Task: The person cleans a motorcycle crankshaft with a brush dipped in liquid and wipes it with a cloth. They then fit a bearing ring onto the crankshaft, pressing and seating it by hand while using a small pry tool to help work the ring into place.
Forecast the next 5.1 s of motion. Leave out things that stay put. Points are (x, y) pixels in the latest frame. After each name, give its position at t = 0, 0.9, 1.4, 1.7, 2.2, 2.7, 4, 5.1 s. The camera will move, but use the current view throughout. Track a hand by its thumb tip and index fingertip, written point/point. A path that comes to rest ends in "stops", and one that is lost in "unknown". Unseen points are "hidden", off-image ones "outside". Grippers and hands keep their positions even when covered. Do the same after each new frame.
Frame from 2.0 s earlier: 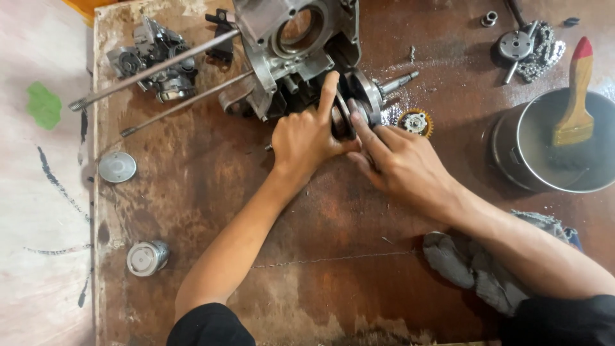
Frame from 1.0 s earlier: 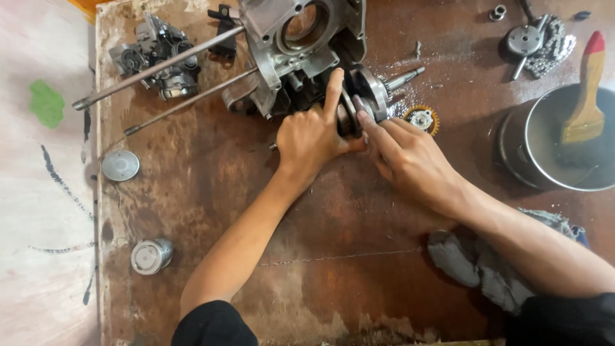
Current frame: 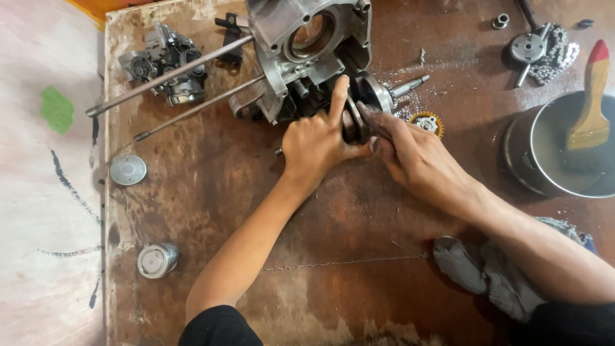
small brown stick tool: (370, 116) (367, 125) (366, 98) (364, 100) (365, 95) (363, 114) (367, 103) (380, 99)
right hand: (387, 145)/(374, 111) (381, 171)/(372, 128) (387, 145)/(375, 100) (376, 148)/(374, 98) (379, 142)/(377, 96) (379, 149)/(373, 106) (410, 139)/(380, 102) (391, 138)/(382, 97)

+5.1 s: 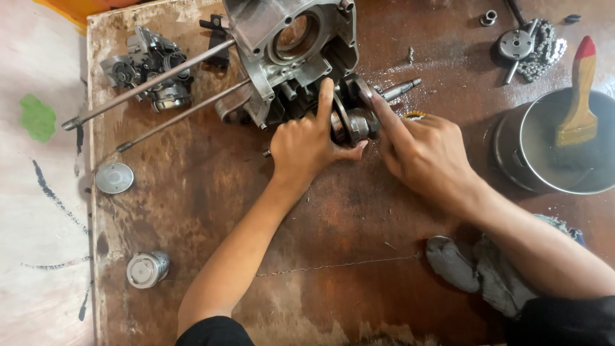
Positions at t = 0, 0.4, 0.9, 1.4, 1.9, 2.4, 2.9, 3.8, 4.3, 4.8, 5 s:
small brown stick tool: (371, 99) (366, 105) (361, 113) (366, 115) (364, 109) (365, 111) (364, 110) (369, 113) (366, 110) (380, 146) (382, 146)
right hand: (383, 138)/(373, 97) (382, 142)/(367, 90) (386, 135)/(371, 108) (380, 154)/(376, 119) (378, 144)/(369, 111) (376, 140)/(372, 117) (377, 153)/(371, 117) (368, 159)/(370, 107) (394, 164)/(370, 111) (360, 128)/(363, 109) (362, 125)/(363, 108)

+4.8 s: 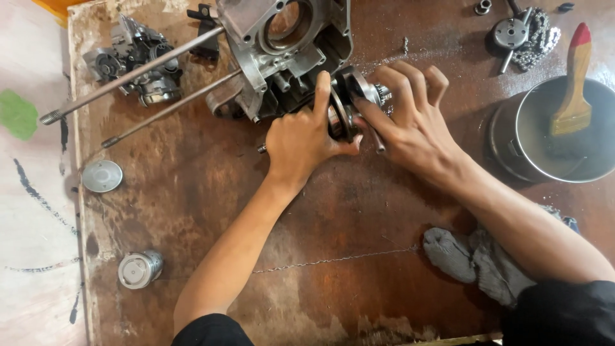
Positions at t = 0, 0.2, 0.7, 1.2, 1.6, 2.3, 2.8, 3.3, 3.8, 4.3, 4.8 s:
left hand: (363, 148)/(317, 70) (363, 153)/(321, 74) (364, 157)/(323, 70) (364, 154)/(321, 68) (366, 155)/(323, 72) (361, 155)/(320, 71) stops
right hand: (356, 122)/(360, 103) (358, 119)/(359, 102) (359, 124)/(361, 103) (367, 120)/(363, 100) (361, 120)/(360, 102) (375, 110)/(360, 99) (386, 114)/(364, 107) (378, 123)/(365, 108) (381, 115)/(359, 103) (359, 118)/(360, 101) (360, 122)/(360, 105)

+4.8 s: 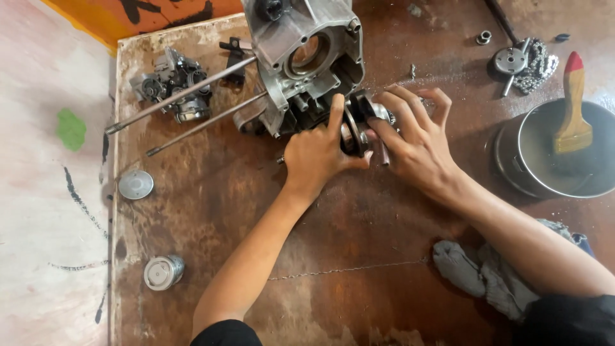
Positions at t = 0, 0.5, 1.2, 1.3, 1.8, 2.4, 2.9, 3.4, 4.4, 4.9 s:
small brown stick tool: (383, 153) (384, 155) (375, 156) (376, 165) (382, 167) (389, 150) (391, 157) (386, 169) (401, 143) (395, 168)
left hand: (369, 166)/(336, 91) (371, 164)/(336, 91) (368, 171)/(341, 91) (369, 172)/(342, 90) (368, 173)/(340, 91) (370, 174)/(341, 95) (370, 172)/(338, 96) (373, 174)/(345, 100) (372, 177)/(342, 96) (376, 169)/(339, 95)
right hand: (369, 132)/(368, 117) (368, 134)/(369, 118) (371, 137)/(372, 116) (372, 140)/(373, 116) (372, 144)/(363, 125) (368, 146)/(366, 128) (381, 158)/(373, 138) (366, 176)/(364, 155) (391, 142)/(384, 130) (374, 153)/(378, 136)

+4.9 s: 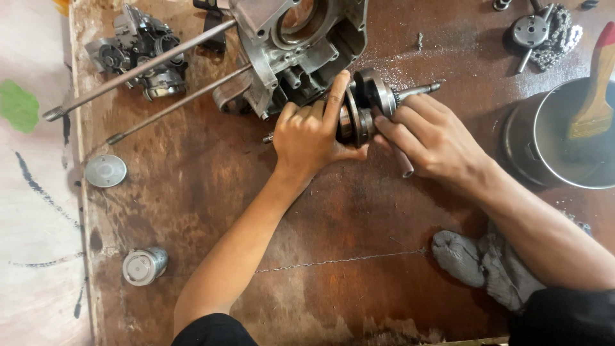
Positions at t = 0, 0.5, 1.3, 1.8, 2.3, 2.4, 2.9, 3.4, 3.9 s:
small brown stick tool: (400, 157) (397, 149) (392, 155) (389, 154) (395, 149) (398, 156) (389, 146) (392, 166) (382, 171)
left hand: (376, 153)/(338, 68) (380, 141)/(339, 67) (380, 136)/(357, 68) (381, 138)/(356, 67) (384, 141)/(354, 67) (382, 138)/(351, 64) (383, 143)/(352, 67) (375, 142)/(348, 67) (372, 140)/(346, 67)
right hand: (376, 138)/(382, 119) (376, 134)/(380, 113) (376, 133)/(377, 115) (392, 135)/(382, 108) (384, 129)/(377, 113) (386, 132)/(379, 116) (380, 129)/(375, 108) (395, 130)/(374, 111) (386, 134)/(378, 116)

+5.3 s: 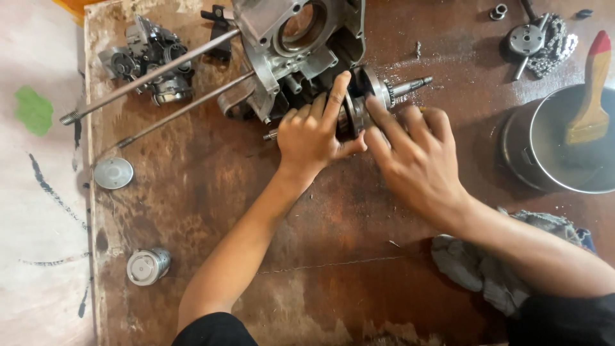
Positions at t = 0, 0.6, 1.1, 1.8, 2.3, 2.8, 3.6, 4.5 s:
small brown stick tool: hidden (392, 135) (394, 112) (381, 125) (379, 127) (370, 127) (374, 128) (397, 115)
right hand: (389, 136)/(381, 129) (375, 129)/(377, 122) (388, 114)/(388, 104) (372, 130)/(371, 101) (366, 125)/(371, 112) (357, 129)/(361, 100) (368, 130)/(360, 101) (367, 117)/(372, 107)

